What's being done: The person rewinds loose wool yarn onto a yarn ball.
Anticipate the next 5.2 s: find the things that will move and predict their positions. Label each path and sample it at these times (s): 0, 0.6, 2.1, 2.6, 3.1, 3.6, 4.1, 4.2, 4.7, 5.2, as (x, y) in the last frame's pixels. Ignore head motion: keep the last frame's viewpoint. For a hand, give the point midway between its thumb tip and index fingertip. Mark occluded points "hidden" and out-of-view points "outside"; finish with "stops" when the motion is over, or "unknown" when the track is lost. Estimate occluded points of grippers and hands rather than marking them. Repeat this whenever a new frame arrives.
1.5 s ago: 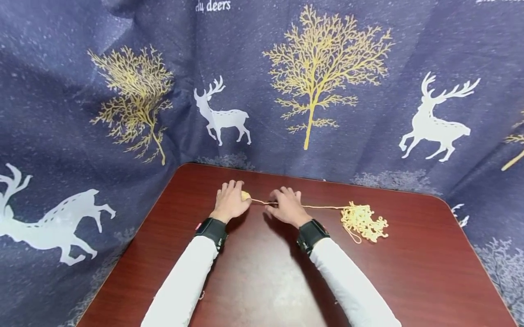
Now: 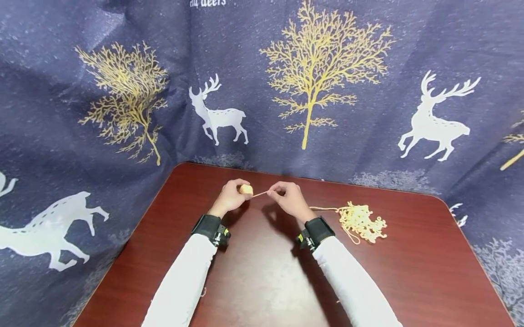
small yellow yarn ball: (246, 190) (277, 192) (301, 192) (289, 166) (300, 194) (299, 175) (299, 164) (299, 165) (302, 182) (304, 183)
loose tangled yellow yarn: (360, 223) (363, 222) (365, 223) (364, 222) (368, 224) stops
left hand: (250, 190) (278, 192) (300, 190) (285, 167) (299, 193) (296, 175) (298, 164) (297, 165) (303, 181) (302, 183)
right hand: (267, 193) (294, 185) (307, 180) (296, 186) (304, 181) (306, 179) (304, 182) (303, 181) (304, 175) (308, 174)

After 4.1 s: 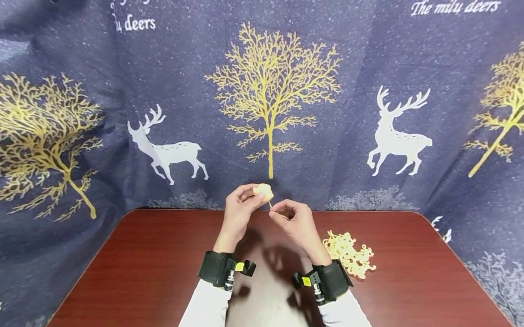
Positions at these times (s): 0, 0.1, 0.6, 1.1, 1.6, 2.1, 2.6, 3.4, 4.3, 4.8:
small yellow yarn ball: (264, 193) (264, 194) (269, 213) (270, 215) (255, 193) (268, 221) (276, 226) (245, 185) (253, 191) (270, 222)
left hand: (262, 193) (262, 194) (270, 212) (267, 216) (254, 193) (271, 221) (275, 226) (242, 185) (252, 188) (272, 220)
right hand: (270, 214) (270, 213) (270, 206) (274, 204) (263, 218) (279, 201) (293, 190) (264, 220) (267, 215) (279, 200)

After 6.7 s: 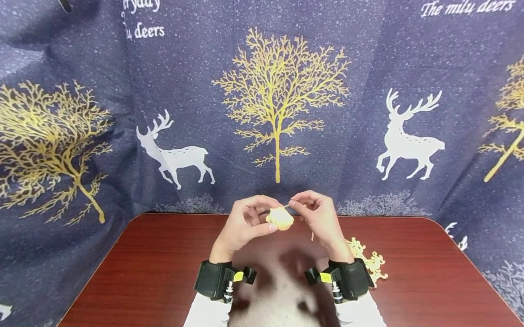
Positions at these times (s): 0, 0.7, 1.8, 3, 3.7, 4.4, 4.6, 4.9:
small yellow yarn ball: (280, 218) (263, 199) (273, 205) (282, 230) (272, 204) (269, 202) (275, 212) (283, 231)
left hand: (278, 218) (265, 198) (270, 205) (284, 230) (267, 203) (272, 200) (279, 212) (285, 233)
right hand: (290, 203) (276, 220) (286, 207) (290, 204) (284, 208) (277, 216) (283, 210) (291, 202)

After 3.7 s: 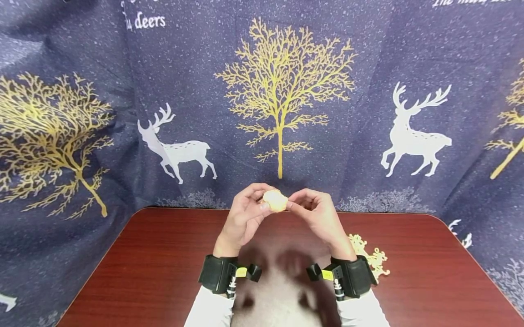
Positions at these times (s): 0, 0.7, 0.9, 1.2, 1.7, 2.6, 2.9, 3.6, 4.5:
small yellow yarn ball: (275, 201) (271, 198) (277, 208) (285, 228) (283, 210) (274, 205) (282, 223) (270, 197) (276, 216)
left hand: (269, 199) (275, 196) (281, 208) (288, 230) (280, 211) (274, 207) (282, 225) (263, 196) (276, 216)

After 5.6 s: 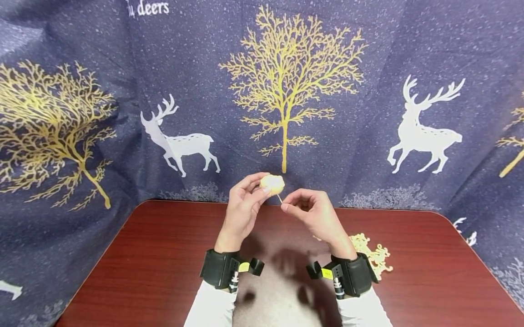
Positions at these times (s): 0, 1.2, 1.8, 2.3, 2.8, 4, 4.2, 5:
small yellow yarn ball: (273, 184) (275, 189) (290, 217) (274, 184) (275, 199) (273, 189) (276, 201) (281, 199)
left hand: (268, 183) (274, 188) (288, 215) (268, 184) (275, 198) (271, 189) (276, 200) (276, 197)
right hand: (282, 207) (285, 207) (298, 192) (284, 205) (286, 203) (283, 208) (286, 205) (291, 201)

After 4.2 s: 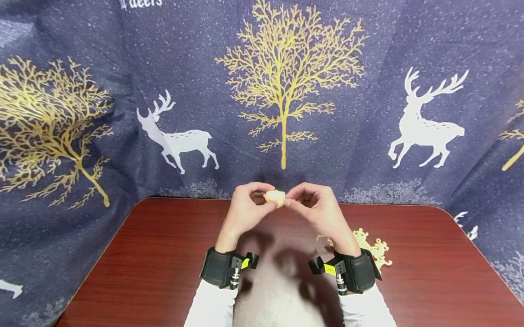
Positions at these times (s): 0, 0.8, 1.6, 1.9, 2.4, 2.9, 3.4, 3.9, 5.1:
small yellow yarn ball: (275, 198) (279, 196) (279, 202) (290, 215) (280, 194) (279, 194) (284, 218) (275, 194) (285, 215)
loose tangled yellow yarn: (371, 247) (369, 247) (368, 246) (369, 246) (368, 247) (361, 245) stops
left hand: (275, 197) (275, 194) (281, 201) (289, 214) (275, 193) (276, 194) (281, 216) (269, 194) (283, 213)

